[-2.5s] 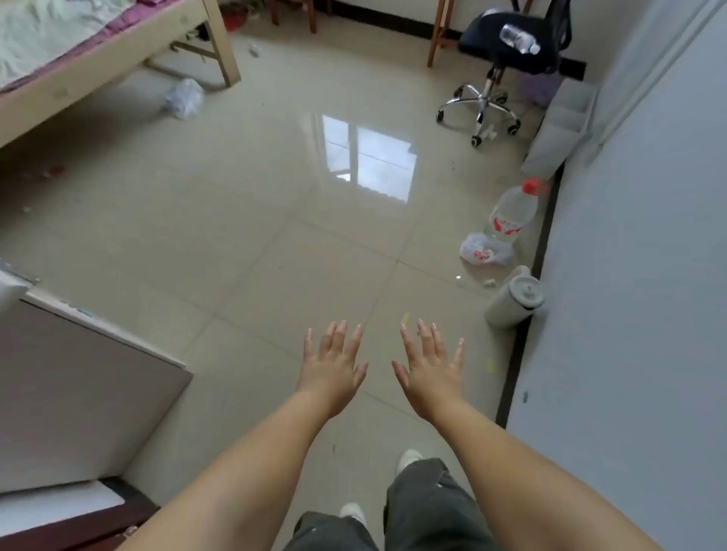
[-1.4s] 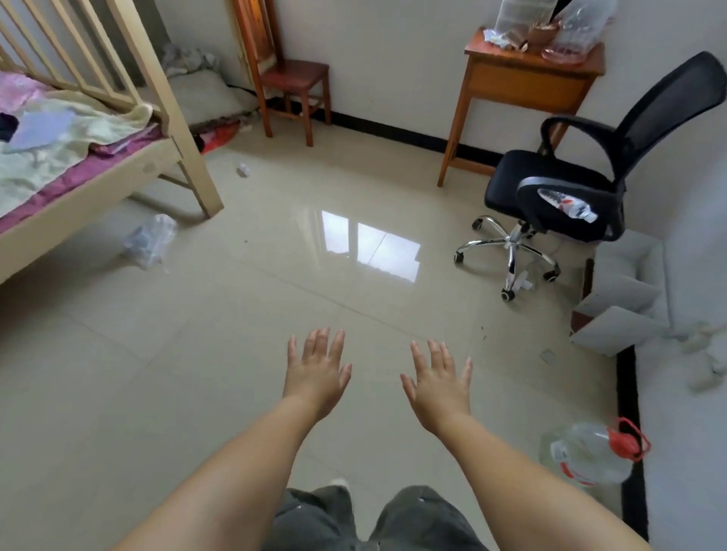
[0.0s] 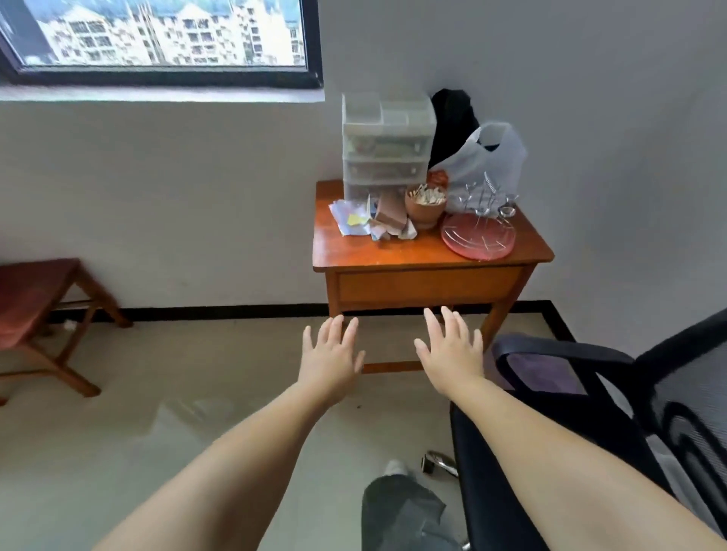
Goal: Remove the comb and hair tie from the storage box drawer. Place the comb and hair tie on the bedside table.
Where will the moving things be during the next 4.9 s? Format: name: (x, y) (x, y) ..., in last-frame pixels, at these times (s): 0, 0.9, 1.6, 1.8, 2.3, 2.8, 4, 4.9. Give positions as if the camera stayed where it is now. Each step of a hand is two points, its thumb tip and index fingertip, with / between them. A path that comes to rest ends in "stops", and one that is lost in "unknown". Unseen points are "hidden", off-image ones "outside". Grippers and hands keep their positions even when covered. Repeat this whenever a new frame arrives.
teal wide-tooth comb: hidden hidden (384, 142) (384, 142) (387, 159) (394, 146) outside hidden
beige and yellow hair tie: hidden hidden (361, 141) (361, 141) (366, 154) (368, 134) outside hidden
left hand: (361, 347)/(351, 316) (350, 127)/(353, 131) (348, 137)/(348, 123) (364, 149)/(365, 155) (367, 163)/(371, 165) (368, 143)/(368, 141) outside unknown
right hand: (420, 338)/(430, 309) (387, 157)/(382, 147) (390, 183)/(382, 177) (406, 143)/(397, 143) (394, 162)/(399, 158) (403, 147)/(401, 150) outside unknown

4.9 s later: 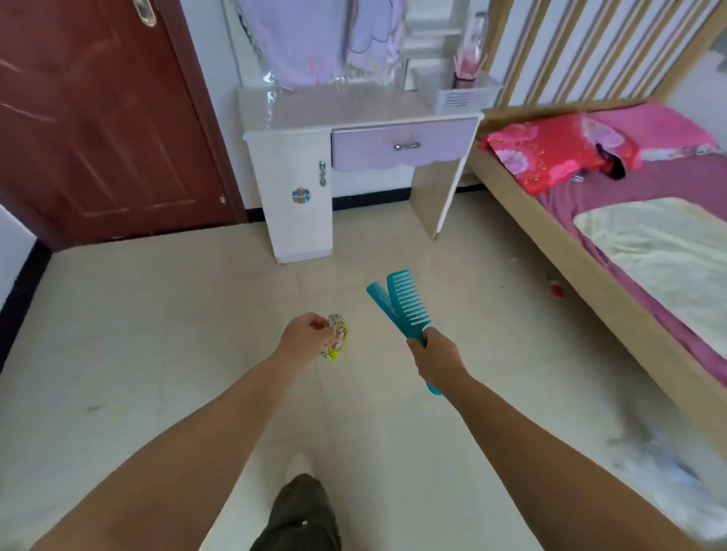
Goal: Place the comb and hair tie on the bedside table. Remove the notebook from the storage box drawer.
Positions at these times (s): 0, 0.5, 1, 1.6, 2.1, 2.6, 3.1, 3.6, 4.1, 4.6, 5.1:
teal wide-tooth comb: (415, 318) (401, 168) (415, 112) (392, 101) (397, 105) stops
teal rat-tail comb: (389, 307) (385, 165) (402, 114) (382, 106) stops
beige and yellow hair tie: (335, 336) (352, 163) (376, 103) (373, 97) (367, 102) (364, 95) hidden hidden hidden hidden hidden
left hand: (332, 336)/(332, 332) (351, 166)/(350, 162) (373, 108)/(372, 103) (368, 101)/(368, 105) (365, 114)/(367, 112) (390, 106)/(395, 104) (463, 173)/(477, 173) (532, 314)/(564, 328) outside unknown
right hand: (412, 340)/(421, 349) (397, 179)/(401, 187) (414, 121)/(417, 125) (390, 111)/(391, 109) (397, 111)/(402, 116) (419, 112)/(423, 116) (470, 193)/(490, 197) (500, 355)/(521, 385) outside unknown

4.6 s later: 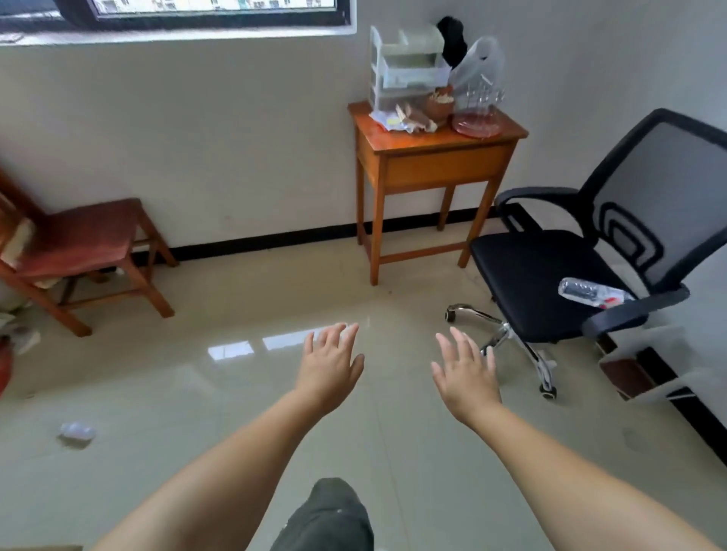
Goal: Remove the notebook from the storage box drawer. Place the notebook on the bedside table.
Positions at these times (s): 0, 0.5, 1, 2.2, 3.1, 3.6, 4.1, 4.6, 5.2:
green cartoon notebook: hidden (407, 60) (407, 60) (436, 85) (393, 92) (329, 169) (391, 364) outside hidden
left hand: (360, 350)/(352, 322) (376, 160)/(374, 145) (397, 87)/(385, 75) (392, 73)/(383, 74) (360, 100)/(363, 102) (349, 178)/(345, 169) (442, 370)/(428, 379) outside unknown
right hand: (435, 360)/(442, 332) (424, 174)/(432, 164) (429, 60)/(429, 58) (439, 65)/(435, 79) (401, 59)/(400, 64) (361, 157)/(349, 160) (367, 320)/(372, 323) outside unknown

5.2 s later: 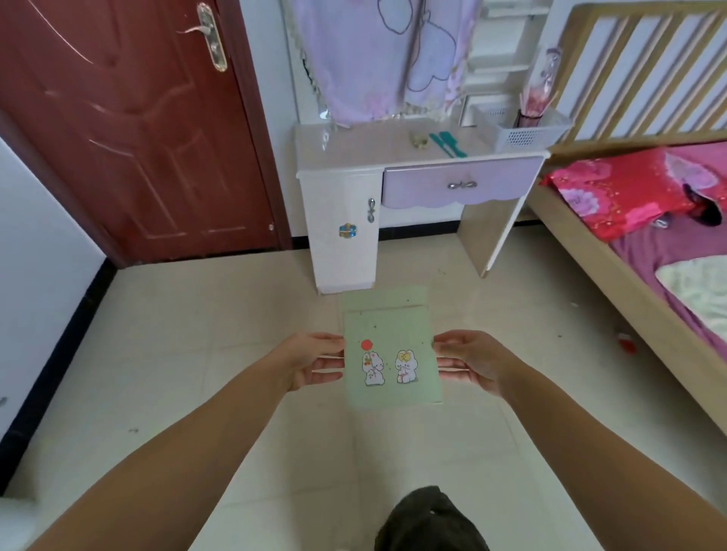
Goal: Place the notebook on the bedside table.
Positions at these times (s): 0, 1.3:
green cartoon notebook: (390, 347) (388, 147)
left hand: (346, 345)/(349, 341) (375, 145)/(370, 143)
right hand: (431, 349)/(427, 344) (400, 143)/(405, 150)

